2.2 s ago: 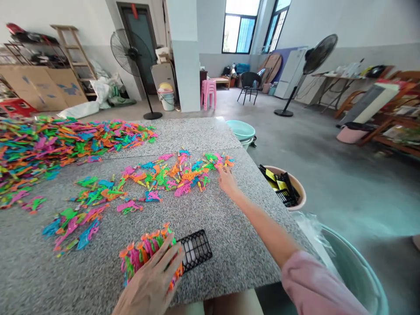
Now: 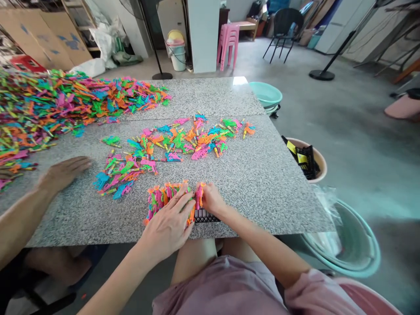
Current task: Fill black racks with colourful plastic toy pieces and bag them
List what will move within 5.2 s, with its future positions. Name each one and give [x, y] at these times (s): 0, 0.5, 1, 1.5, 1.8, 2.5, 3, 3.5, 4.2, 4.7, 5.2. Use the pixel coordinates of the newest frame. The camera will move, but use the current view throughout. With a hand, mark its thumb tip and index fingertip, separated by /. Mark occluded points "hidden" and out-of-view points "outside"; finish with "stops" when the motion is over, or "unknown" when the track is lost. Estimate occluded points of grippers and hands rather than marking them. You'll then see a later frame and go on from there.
orange and blue toy gun: [248, 130] [248, 130] [249, 130] [218, 195] [201, 209] hidden hidden hidden hidden hidden hidden
pink and green toy gun: hidden hidden hidden hidden hidden hidden [223, 174] [225, 195] [201, 194] hidden hidden
left hand: [190, 217]/[198, 203] [186, 214]/[201, 198] [184, 215]/[198, 197] [190, 218]/[201, 205] [189, 218]/[201, 201] [194, 217]/[203, 202] [194, 218]/[202, 203] [195, 218]/[200, 204] [194, 217]/[203, 203] [190, 220]/[207, 205] [195, 216]/[206, 203]
right hand: [197, 197]/[196, 199] [226, 159]/[222, 152] [246, 139]/[248, 140] [203, 215]/[205, 213] [198, 217]/[199, 213] [217, 156]/[216, 149] [227, 161]/[223, 162] [212, 197]/[213, 194] [197, 198]/[195, 197] [209, 161]/[211, 154] [237, 171]/[237, 170]

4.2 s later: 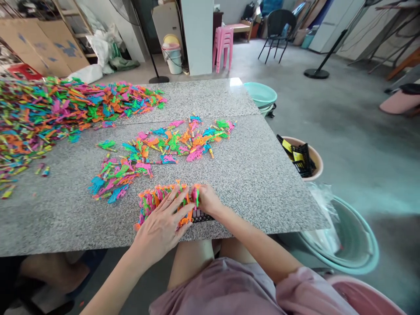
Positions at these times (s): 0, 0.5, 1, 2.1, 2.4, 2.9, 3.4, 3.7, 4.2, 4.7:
blue toy gun: hidden hidden [227, 168] [194, 222] [193, 215] stops
orange toy gun: hidden hidden [212, 159] [212, 159] [212, 159] [212, 156] [205, 192] [193, 186] hidden hidden
left hand: [187, 219]/[196, 205] [183, 222]/[200, 206] [188, 218]/[199, 204] [196, 221]/[201, 200] [194, 217]/[198, 205] [194, 219]/[197, 205] [194, 220]/[197, 205] [193, 218]/[202, 204] [194, 219]/[198, 206] [189, 218]/[196, 206]
right hand: [192, 200]/[190, 199] [204, 163]/[206, 156] [232, 172]/[232, 171] [196, 218]/[194, 212] [212, 182]/[209, 175] [207, 165]/[217, 157] [196, 198]/[197, 194] [192, 194]/[191, 191] [198, 180]/[195, 170] [211, 184]/[205, 180]

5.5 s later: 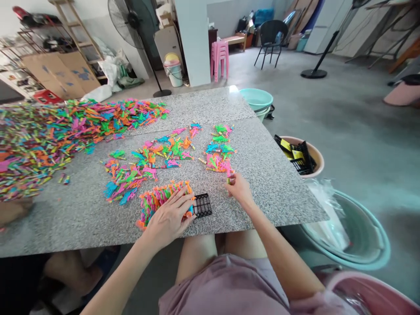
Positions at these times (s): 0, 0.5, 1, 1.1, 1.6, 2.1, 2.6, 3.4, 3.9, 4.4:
pink toy gun: [228, 169] [203, 207] hidden hidden hidden hidden hidden hidden hidden hidden
pink and orange toy gun: hidden [223, 168] [223, 168] [221, 165] [223, 208] [213, 183] [201, 191] hidden hidden hidden
green and pink toy gun: hidden hidden hidden hidden hidden hidden hidden hidden [211, 176] [222, 201]
right hand: [223, 186]/[226, 180] [200, 214]/[197, 211] [211, 192]/[211, 183] [223, 179]/[222, 173] [208, 193]/[208, 194] [226, 194]/[221, 190] [198, 198]/[196, 195] [210, 178]/[207, 169] [199, 168]/[200, 173] [215, 209]/[213, 207]

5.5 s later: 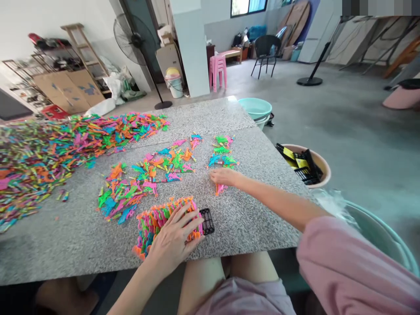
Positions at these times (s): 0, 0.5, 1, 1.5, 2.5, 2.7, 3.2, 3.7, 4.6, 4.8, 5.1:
orange and pink toy gun: [219, 187] [203, 206] [197, 206] hidden hidden hidden hidden hidden hidden hidden hidden
green and blue toy gun: [228, 160] [228, 160] [228, 160] [233, 164] [222, 193] [223, 226] [217, 210] [212, 221] hidden hidden hidden
orange and green toy gun: hidden [228, 167] [228, 167] [228, 167] [228, 167] [228, 167] [228, 167] [228, 167] [222, 173] [212, 192] [202, 197]
right hand: [216, 178]/[216, 182] [199, 212]/[198, 208] [197, 209]/[192, 204] [237, 174]/[231, 172] [224, 203]/[225, 200] [215, 224]/[215, 222] [212, 221]/[215, 221] [208, 228]/[208, 229] [226, 171]/[225, 173] [211, 201]/[209, 198] [197, 211]/[196, 205]

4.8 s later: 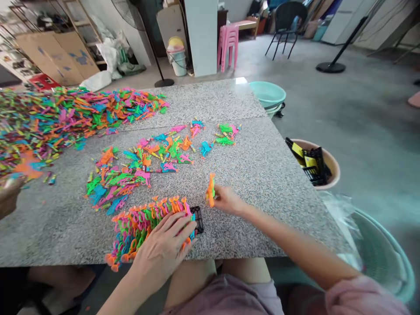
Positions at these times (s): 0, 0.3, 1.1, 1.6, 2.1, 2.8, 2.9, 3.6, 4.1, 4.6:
orange and green toy gun: [211, 190] [200, 196] [191, 201] hidden hidden hidden hidden hidden hidden hidden
blue toy gun: [205, 148] [205, 148] [205, 148] [203, 150] [208, 215] hidden hidden hidden hidden hidden
green toy gun: [224, 141] [224, 141] [224, 141] [224, 141] [224, 141] [224, 141] [224, 141] [216, 176] [233, 177] [200, 201]
left hand: [192, 237]/[198, 225] [192, 237]/[199, 224] [191, 232]/[199, 222] [191, 235]/[199, 223] [192, 235]/[198, 223] [190, 228]/[198, 217] [188, 228]/[197, 217] [184, 239]/[196, 226] [192, 239]/[197, 225] [192, 238]/[198, 225]
right hand: [209, 197]/[207, 194] [193, 208]/[193, 201] [193, 213]/[190, 211] [211, 147]/[207, 149] [202, 230]/[201, 229] [221, 178]/[218, 172] [235, 149]/[231, 142] [216, 163]/[210, 165] [219, 194]/[226, 192] [196, 211]/[194, 206]

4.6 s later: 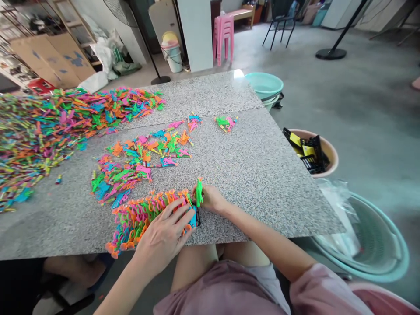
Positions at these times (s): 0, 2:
green toy gun: [199, 192] [210, 218]
right hand: [196, 202]/[193, 197] [336, 242]/[353, 263]

